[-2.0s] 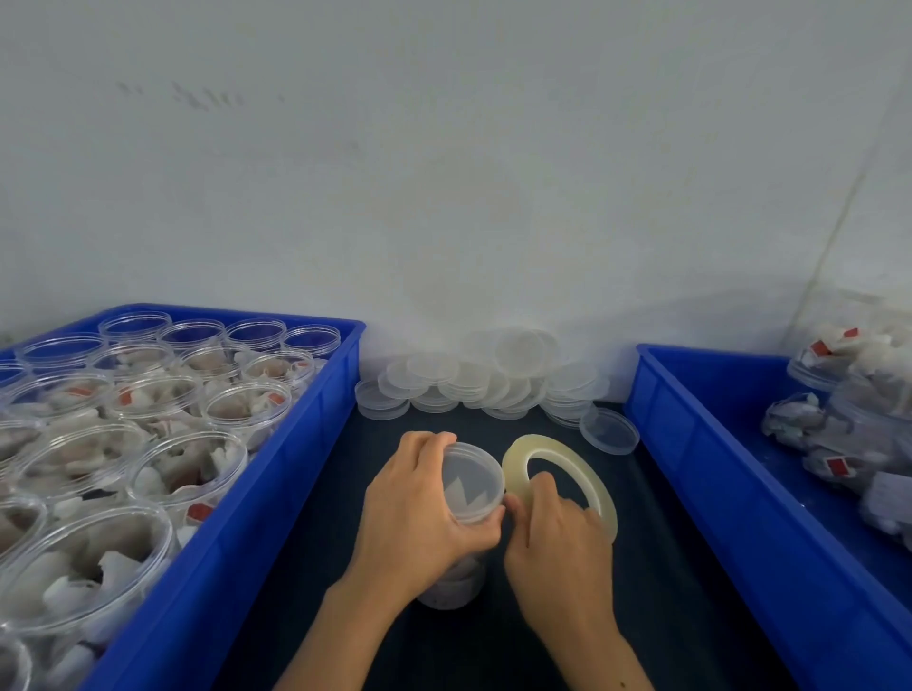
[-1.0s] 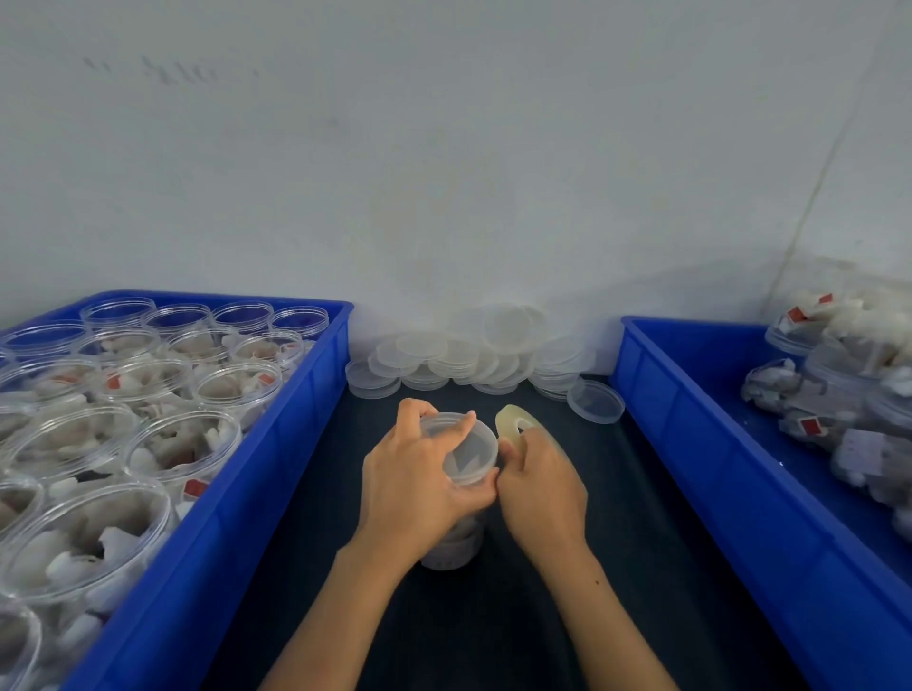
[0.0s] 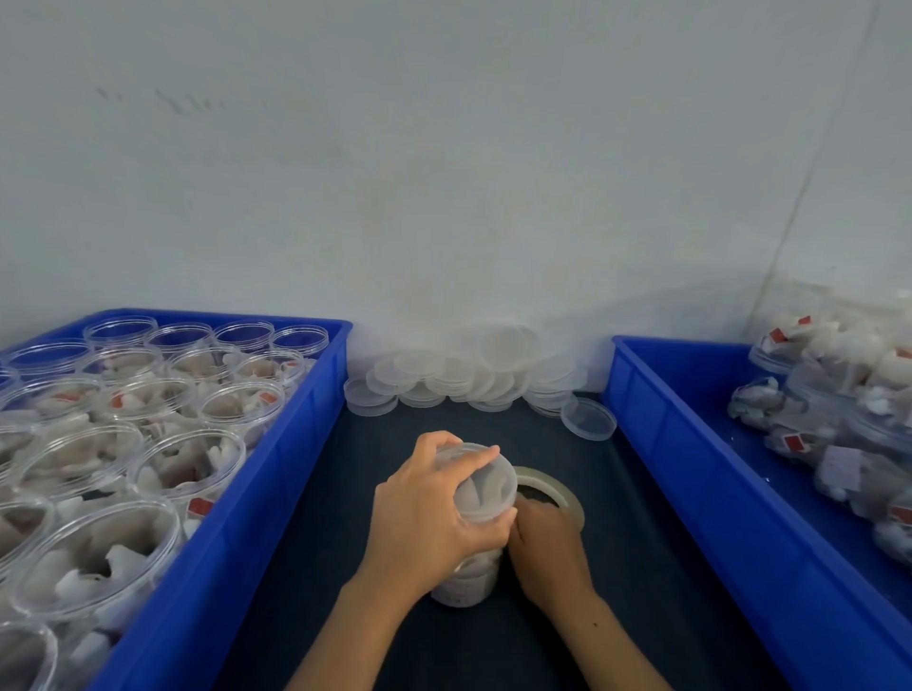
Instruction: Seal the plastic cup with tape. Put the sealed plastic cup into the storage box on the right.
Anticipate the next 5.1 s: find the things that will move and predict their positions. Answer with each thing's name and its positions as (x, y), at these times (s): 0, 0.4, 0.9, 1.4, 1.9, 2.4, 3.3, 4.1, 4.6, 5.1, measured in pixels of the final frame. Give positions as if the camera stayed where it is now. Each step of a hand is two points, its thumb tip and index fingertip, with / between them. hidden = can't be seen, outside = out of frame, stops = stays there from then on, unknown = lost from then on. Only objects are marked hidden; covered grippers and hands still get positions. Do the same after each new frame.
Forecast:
clear plastic cup with lid and sachets: (470, 527) (469, 526) (464, 525) (492, 471) (685, 327) (677, 381) (661, 361) (660, 370) stops
roll of clear yellowish tape: (542, 503) (528, 516) stops
clear plastic cup with sachets: (17, 664) (17, 664) (17, 664) (17, 664) (17, 664) (17, 664) (17, 664) (17, 664) (17, 664) outside
left hand: (515, 516)/(501, 442) (518, 520)/(482, 433) (495, 537)/(460, 458) (531, 481)/(491, 405) (708, 330)/(657, 267) (675, 372)/(661, 355) (645, 371)/(629, 358) (224, 462)/(241, 446) (18, 628)/(46, 586) outside
right hand: (504, 507)/(498, 517) (501, 479)/(477, 440) (475, 507)/(479, 445) (477, 466)/(515, 376) (654, 313)/(718, 250) (651, 359)/(691, 352) (650, 364)/(686, 356) (250, 453)/(225, 452) (3, 618)/(10, 584) outside

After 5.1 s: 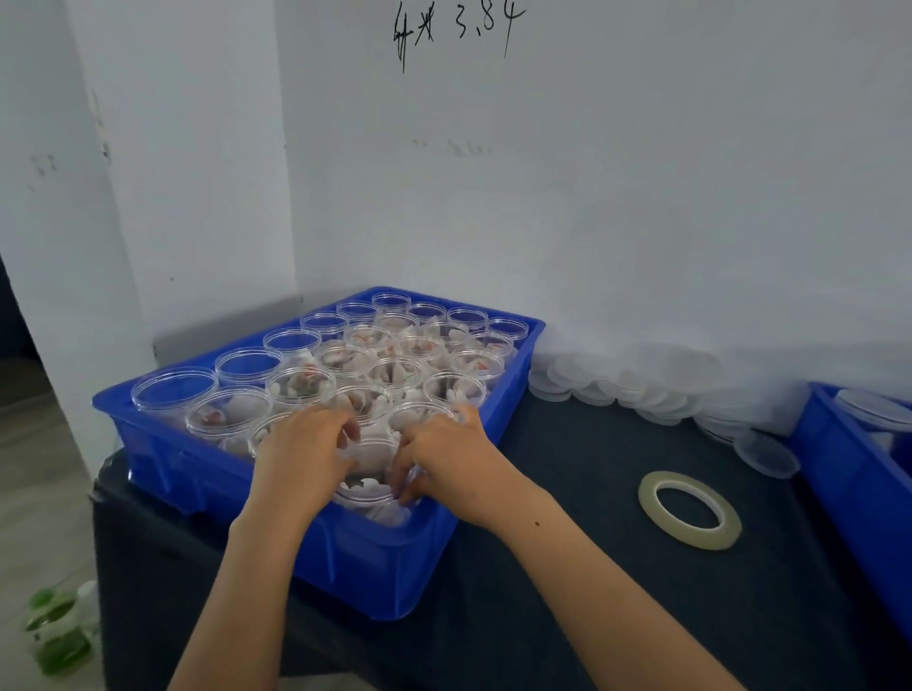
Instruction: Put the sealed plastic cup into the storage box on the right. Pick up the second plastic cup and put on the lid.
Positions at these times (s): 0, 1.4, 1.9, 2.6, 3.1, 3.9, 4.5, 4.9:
clear plastic cup with sachets: (370, 492) (623, 453) (580, 434) (586, 430) (630, 449) (654, 457) (643, 465) (640, 469)
translucent round plastic lid: hidden hidden (622, 385) (625, 365) (685, 445) (691, 448) (696, 469) (693, 471)
left hand: (357, 451)/(358, 427) (649, 486)/(612, 420) (608, 443)/(565, 402) (616, 451)/(574, 396) (649, 491)/(621, 425) (668, 509)/(654, 424) (639, 473)/(614, 430) (615, 449)/(641, 483)
right hand: (396, 487)/(387, 484) (634, 447)/(633, 452) (612, 408)/(605, 396) (627, 381)/(618, 350) (696, 458)/(714, 437) (689, 453)/(682, 422) (678, 456)/(691, 431) (685, 480)/(693, 432)

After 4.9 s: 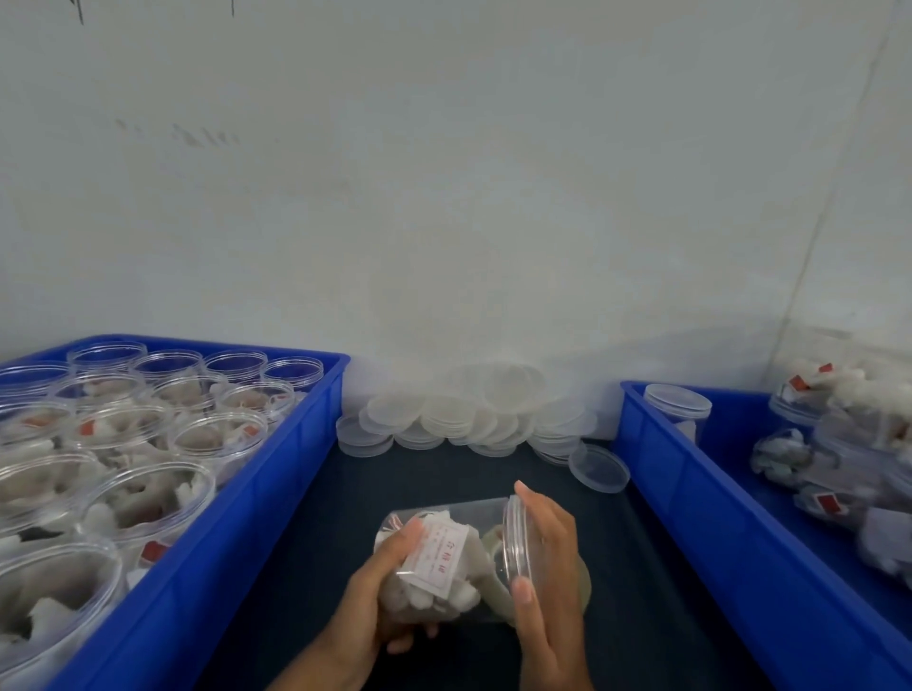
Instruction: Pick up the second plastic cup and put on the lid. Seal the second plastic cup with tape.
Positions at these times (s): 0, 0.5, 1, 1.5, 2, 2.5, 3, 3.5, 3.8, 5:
roll of clear yellowish tape: (536, 576) (536, 576) (536, 576) (536, 576) (536, 576) (536, 576) (538, 573) (537, 561) (510, 569) (507, 568)
clear plastic cup with sachets: (453, 561) (430, 554) (455, 556) (465, 573) (470, 573) (459, 571) (381, 530) stops
translucent round plastic lid: (520, 549) (492, 554) (525, 543) (535, 569) (540, 552) (496, 556) (382, 480) stops
left hand: (420, 533)/(467, 566) (402, 522)/(449, 535) (445, 582)/(424, 501) (437, 553)/(452, 543) (477, 630)/(446, 524) (488, 648)/(456, 517) (430, 569)/(351, 488) (488, 607)/(493, 565) (473, 581)/(465, 557) (463, 583)/(469, 586)
right hand: (512, 566)/(513, 487) (470, 562)/(475, 481) (515, 536)/(506, 483) (523, 538)/(510, 506) (534, 537)/(525, 499) (477, 558)/(488, 483) (477, 571)/(491, 551) (494, 569)/(500, 573) (477, 601)/(460, 562) (477, 608)/(477, 536)

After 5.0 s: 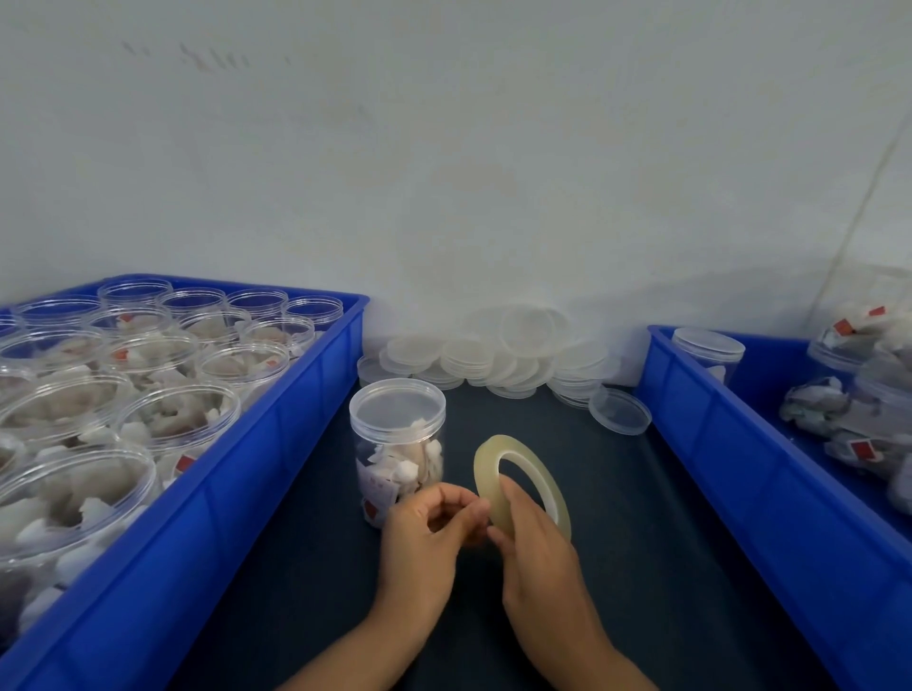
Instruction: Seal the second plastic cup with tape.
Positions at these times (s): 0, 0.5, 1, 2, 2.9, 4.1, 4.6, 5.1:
roll of clear yellowish tape: (523, 496) (522, 499) (533, 512) (552, 518) (558, 509) (568, 454) (540, 430) (555, 438)
clear plastic cup with sachets: (399, 454) (399, 454) (399, 454) (399, 454) (399, 454) (470, 496) (470, 501) (475, 503)
translucent round plastic lid: (398, 407) (398, 407) (398, 407) (398, 407) (398, 407) (481, 422) (470, 423) (481, 426)
left hand: (479, 506)/(485, 508) (471, 499)/(478, 512) (484, 503)/(482, 501) (483, 502)/(502, 499) (474, 498)/(464, 503) (508, 500)/(443, 382) (507, 479)/(461, 399) (509, 463)/(465, 407)
right hand: (492, 529)/(494, 465) (479, 523)/(486, 465) (482, 520)/(496, 453) (510, 500)/(481, 494) (507, 508)/(492, 477) (521, 455)/(531, 477) (492, 418)/(506, 445) (513, 429)/(524, 460)

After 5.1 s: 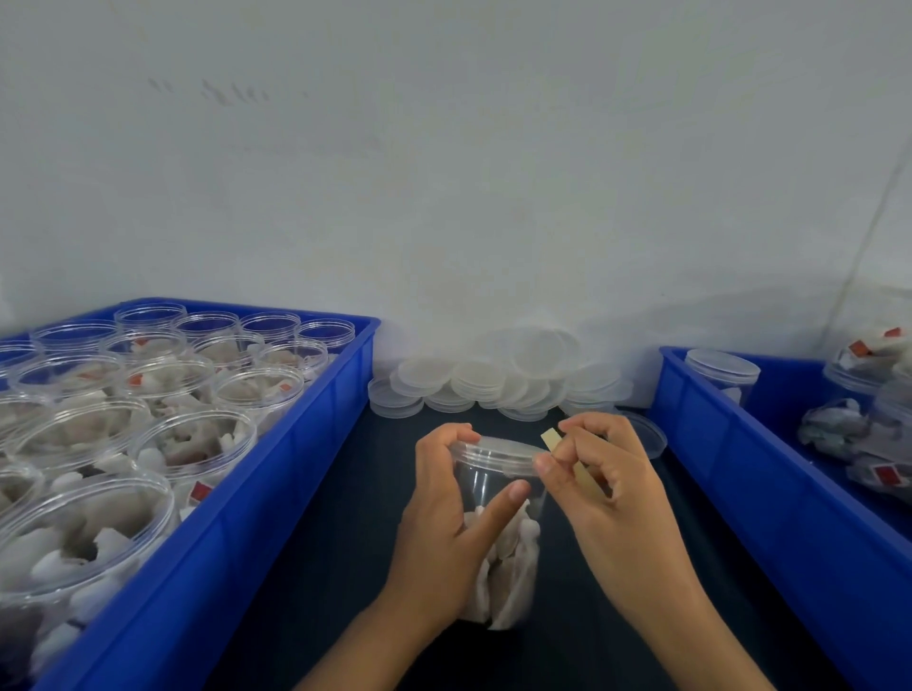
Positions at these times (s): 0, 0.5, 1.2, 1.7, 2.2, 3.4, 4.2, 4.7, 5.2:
roll of clear yellowish tape: (579, 467) (573, 469) (568, 470) (568, 470) hidden hidden (540, 498) (553, 510) (565, 522)
clear plastic cup with sachets: (496, 534) (492, 532) (492, 530) (492, 531) (489, 529) (480, 537) (449, 539) (445, 535) (443, 515)
translucent round plastic lid: (500, 453) (493, 451) (489, 449) (489, 449) (484, 449) (471, 457) (462, 462) (462, 459) (454, 450)
left hand: (531, 493)/(484, 434) (515, 481)/(479, 436) (520, 487)/(471, 436) (505, 462)/(472, 437) (503, 468)/(468, 440) (522, 482)/(450, 423) (477, 494)/(466, 437) (468, 486)/(441, 446) (505, 492)/(425, 430)
right hand: (534, 457)/(546, 489) (527, 459)/(537, 487) (523, 459)/(534, 482) (523, 459)/(531, 482) (544, 458)/(544, 466) (517, 479)/(481, 412) (521, 474)/(495, 417) (518, 467)/(497, 410) (491, 500)/(505, 419)

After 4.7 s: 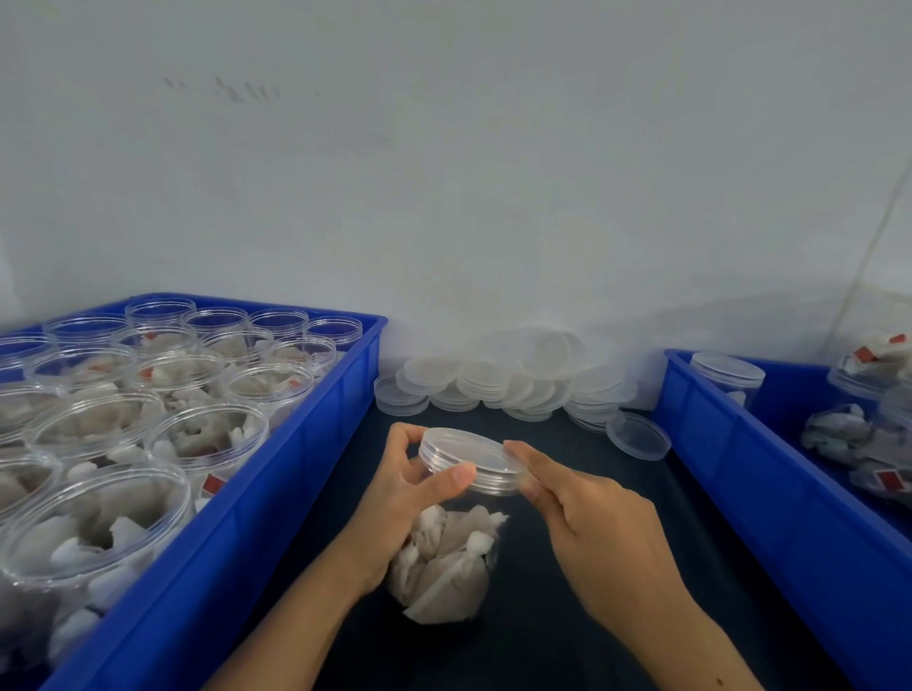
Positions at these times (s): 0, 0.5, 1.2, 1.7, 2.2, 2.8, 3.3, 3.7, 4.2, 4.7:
roll of clear yellowish tape: (562, 507) (573, 519) (550, 493) (559, 497) (564, 496) (527, 494) (556, 500) (554, 501) (546, 508) (539, 515)
clear plastic cup with sachets: (455, 530) (453, 510) (453, 517) (464, 529) (464, 525) (440, 518) (448, 527) (455, 537) (459, 518) (448, 525)
translucent round plastic lid: (472, 456) (464, 446) (467, 451) (478, 460) (479, 452) (446, 445) (464, 458) (469, 463) (470, 453) (464, 457)
left hand: (479, 481)/(450, 443) (515, 488)/(435, 427) (516, 501)/(444, 432) (511, 513)/(459, 445) (490, 483)/(469, 429) (485, 478)/(435, 428) (485, 501)/(451, 437) (481, 506)/(450, 438) (518, 491)/(436, 410) (503, 504)/(444, 430)
right hand: (527, 464)/(507, 408) (500, 497)/(515, 417) (513, 484)/(504, 433) (529, 493)/(510, 435) (521, 483)/(500, 435) (505, 488)/(501, 430) (525, 482)/(510, 430) (510, 490)/(486, 433) (520, 492)/(508, 427) (516, 502)/(519, 436)

